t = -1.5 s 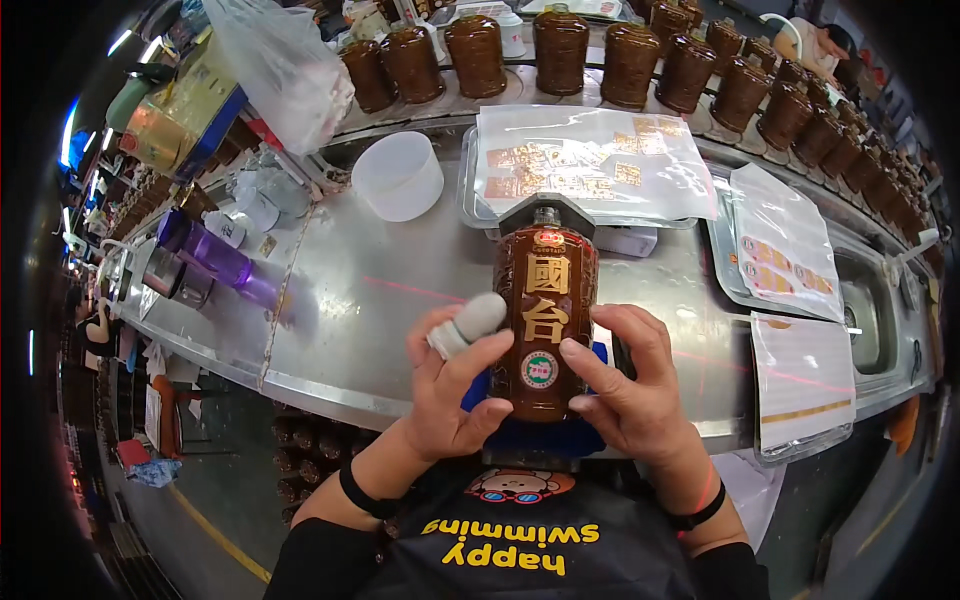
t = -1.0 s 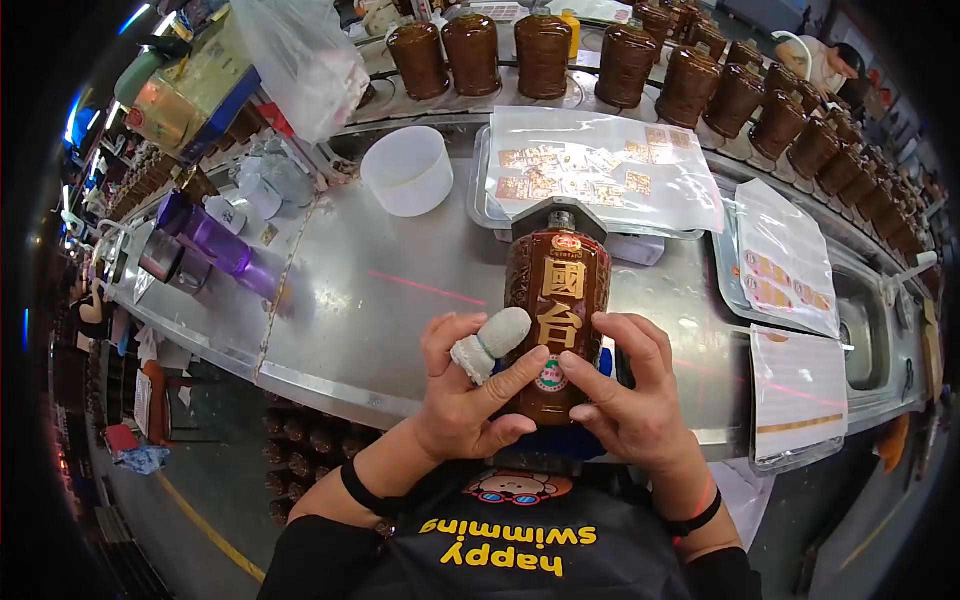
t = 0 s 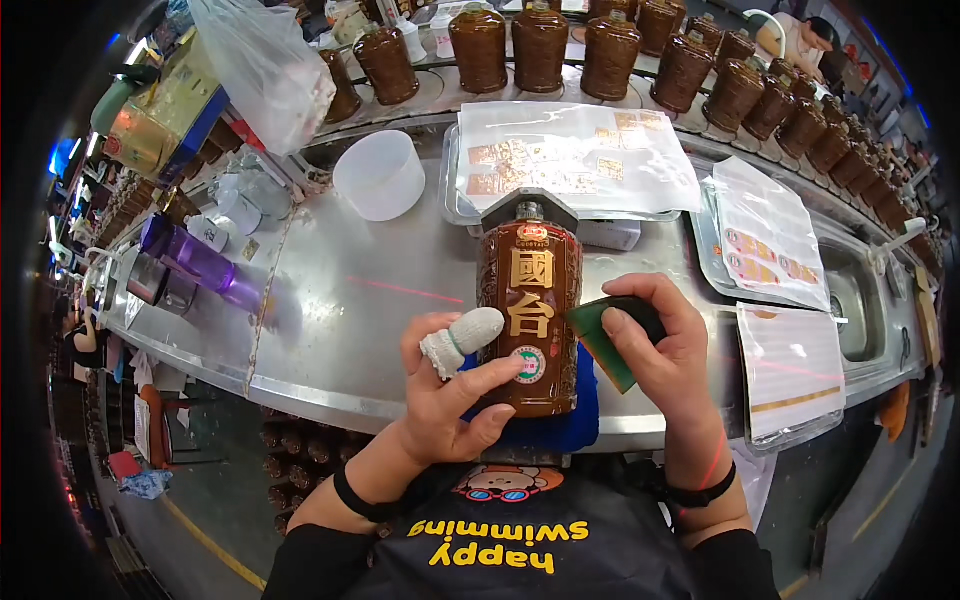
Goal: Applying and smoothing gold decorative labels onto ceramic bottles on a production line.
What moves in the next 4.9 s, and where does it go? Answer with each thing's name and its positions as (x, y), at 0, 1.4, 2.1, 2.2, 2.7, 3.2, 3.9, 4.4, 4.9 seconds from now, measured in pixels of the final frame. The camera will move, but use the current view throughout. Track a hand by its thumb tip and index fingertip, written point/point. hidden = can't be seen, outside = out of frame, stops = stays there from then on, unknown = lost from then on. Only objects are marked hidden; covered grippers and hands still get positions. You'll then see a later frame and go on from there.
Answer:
green scraper card: (615, 336) (625, 365) (624, 352) (621, 348) (624, 344) (621, 350) (622, 339) (617, 338) (603, 322)
left hand: (513, 405)/(516, 360) (531, 382)/(529, 372) (526, 423)/(543, 397) (526, 425)/(544, 399) (534, 444)/(565, 352) (522, 424)/(512, 337) (525, 389)/(522, 307) (532, 435)/(526, 346) (542, 452)/(554, 394)
right hand: (610, 318)/(612, 294) (624, 341)/(621, 317) (624, 329)/(623, 295) (622, 327)/(622, 293) (630, 326)/(633, 299) (619, 330)/(623, 298) (625, 319)/(627, 291) (621, 319)/(624, 291) (605, 306)/(609, 277)

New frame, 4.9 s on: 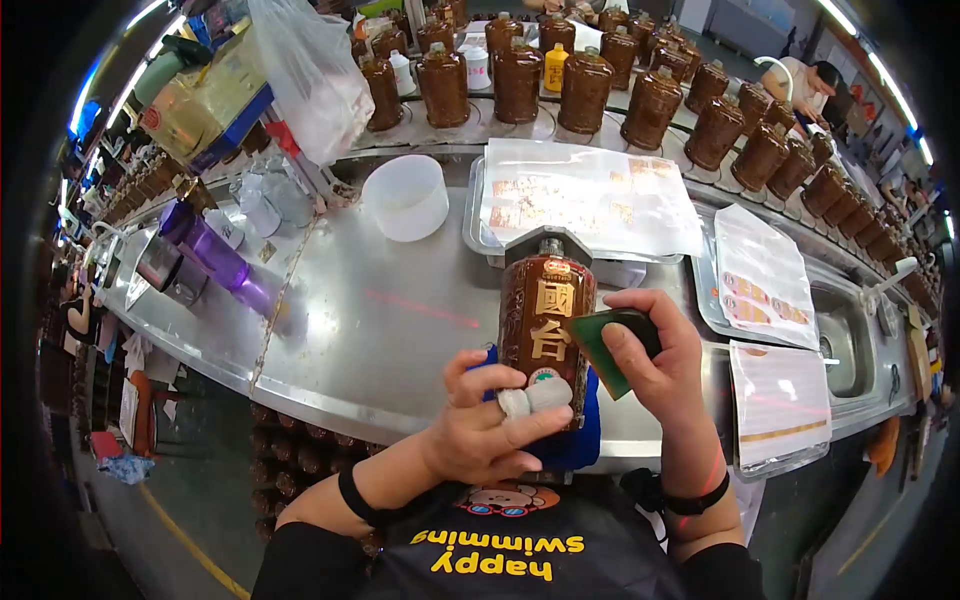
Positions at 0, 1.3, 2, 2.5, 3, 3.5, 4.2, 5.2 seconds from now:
brown ceramic bottle with gold characters: (546, 330) (545, 340) (536, 325) (529, 328) (510, 319) (505, 311) (500, 310) (514, 310)
green scraper card: (607, 345) (607, 343) (582, 319) (534, 340) (573, 328) (583, 344) hidden hidden
left hand: (546, 463)/(559, 410) (550, 320)/(569, 271) (538, 428)/(553, 378) (514, 409)/(481, 328) (505, 402)/(481, 319) (486, 398)/(518, 388) (442, 387)/(447, 358) (485, 391)/(451, 327)
right hand: (610, 331)/(615, 306) (607, 321)/(608, 306) (577, 307)/(579, 279) (551, 375)/(535, 360) (564, 341)/(571, 313) (586, 317)/(587, 311) (777, 428)/(771, 414) (758, 438)/(764, 436)

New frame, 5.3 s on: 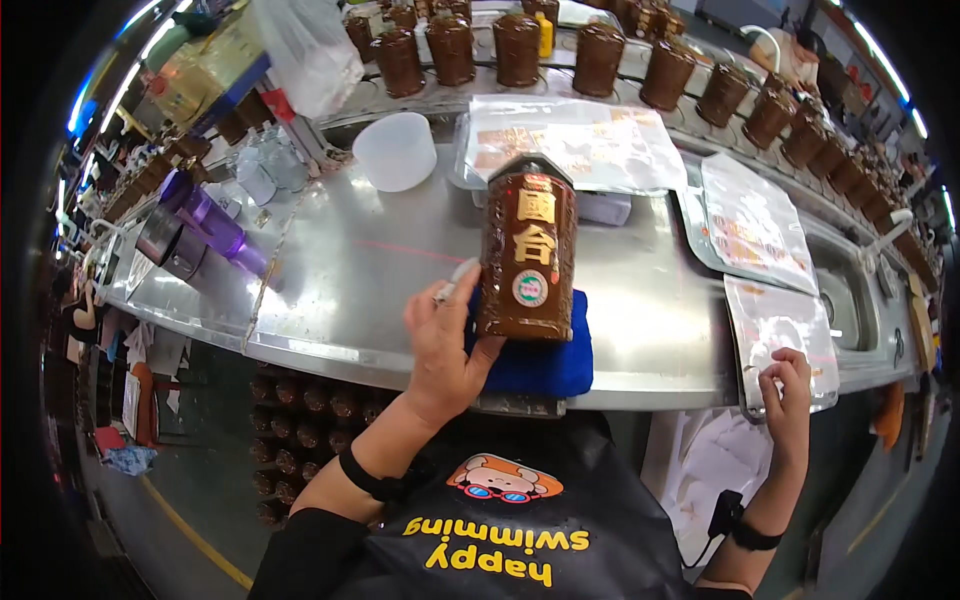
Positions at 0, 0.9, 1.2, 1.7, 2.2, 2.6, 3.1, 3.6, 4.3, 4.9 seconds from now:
gold label strip: hidden (520, 342) (508, 328) (506, 329) (502, 330) (502, 329) (503, 330) (504, 331) stops
left hand: (507, 334)/(471, 270) (495, 337)/(490, 337) (479, 328)/(470, 331) (477, 331)/(468, 329) stops
right hand: (766, 381)/(770, 380) (554, 356)/(568, 344) (548, 332)/(564, 326) (549, 336)/(567, 328) (544, 334)/(567, 330) (544, 333)/(568, 330) (545, 335)/(570, 331) stops

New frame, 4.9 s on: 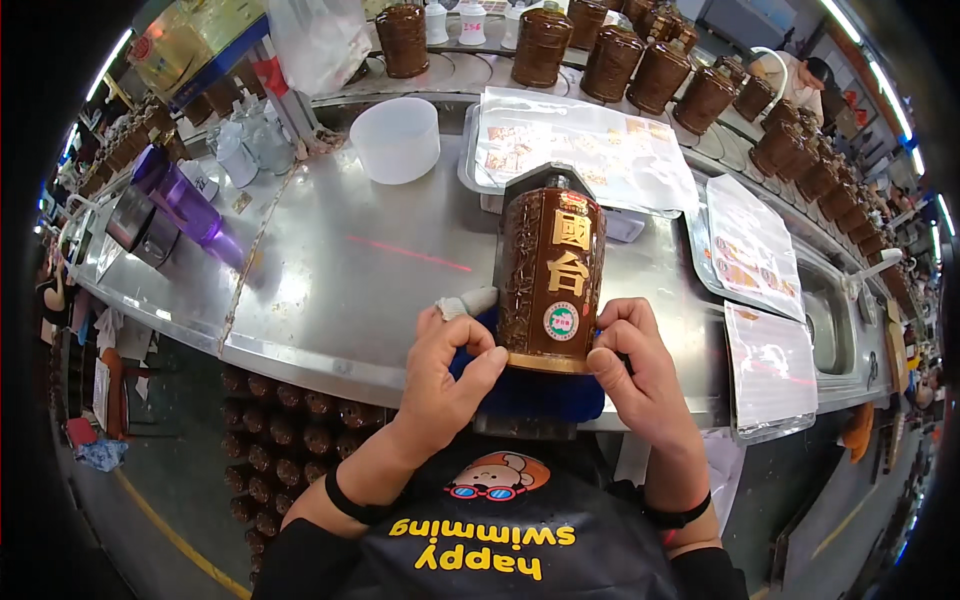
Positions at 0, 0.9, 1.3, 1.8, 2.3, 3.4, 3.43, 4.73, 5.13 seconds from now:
brown ceramic bottle with gold characters: (550, 273) (550, 273) (550, 273) (550, 273) (550, 273) (550, 273) (550, 273) (529, 261) (526, 259)
gold label strip: (546, 363) (539, 360) (539, 359) (534, 354) (521, 347) (517, 343) (519, 344) (574, 356) (562, 355)
left hand: (496, 356)/(483, 357) (490, 349)/(483, 356) (491, 349)/(483, 355) (478, 345)/(474, 348) (467, 344)/(466, 344) (449, 366)/(451, 340) (450, 367)/(452, 340) (528, 387)/(549, 384) (504, 394)/(517, 400)
right hand: (582, 365)/(601, 360) (577, 369)/(604, 360) (577, 367)/(607, 361) (571, 362)/(604, 356) (560, 354)/(593, 353) (562, 350)/(596, 347) (563, 349)/(597, 348) (581, 377)/(596, 365) (599, 372)/(609, 367)

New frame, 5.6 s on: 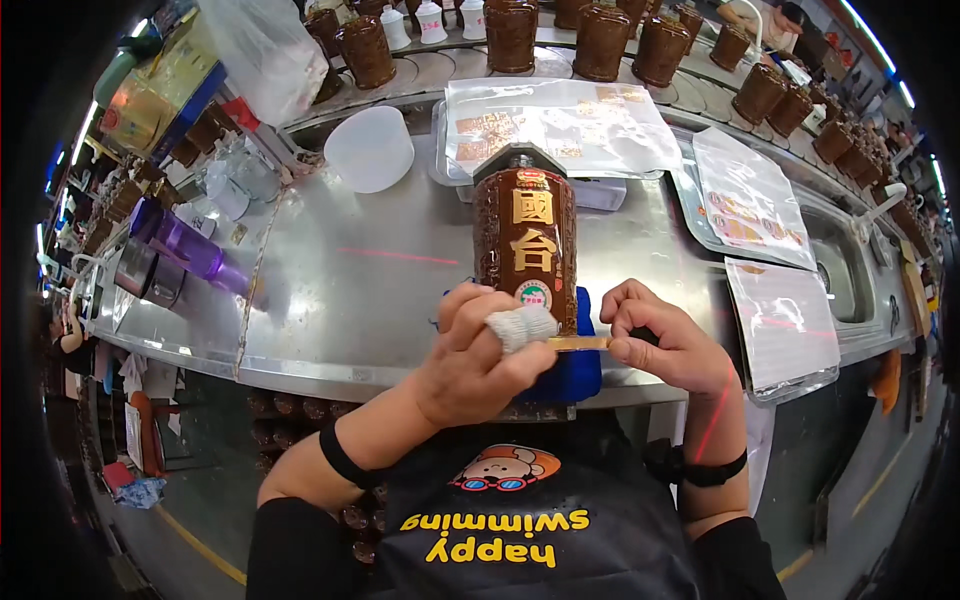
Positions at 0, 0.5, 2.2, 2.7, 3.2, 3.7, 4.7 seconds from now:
left hand: (539, 360)/(552, 359) (518, 381)/(532, 388) (514, 371)/(531, 383) stops

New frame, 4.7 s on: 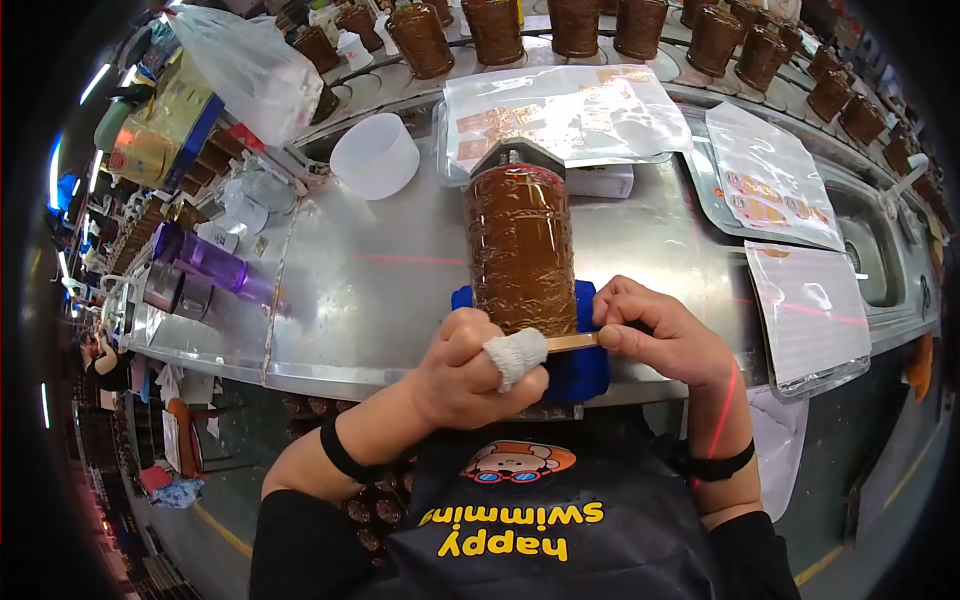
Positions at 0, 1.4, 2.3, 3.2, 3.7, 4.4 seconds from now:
gold label strip: (570, 342) (578, 349) (564, 342) (569, 339) (576, 339) (549, 342)
left hand: (521, 375)/(534, 379) (511, 362)/(513, 365) (518, 345)/(508, 339) (516, 381)/(529, 382) (528, 378)/(545, 378) (517, 369)/(520, 376)
right hand: (602, 340)/(613, 346) (664, 369)/(671, 368) (628, 338)/(637, 344) (613, 339)/(629, 348) (606, 339)/(617, 348) (574, 352)/(597, 336)

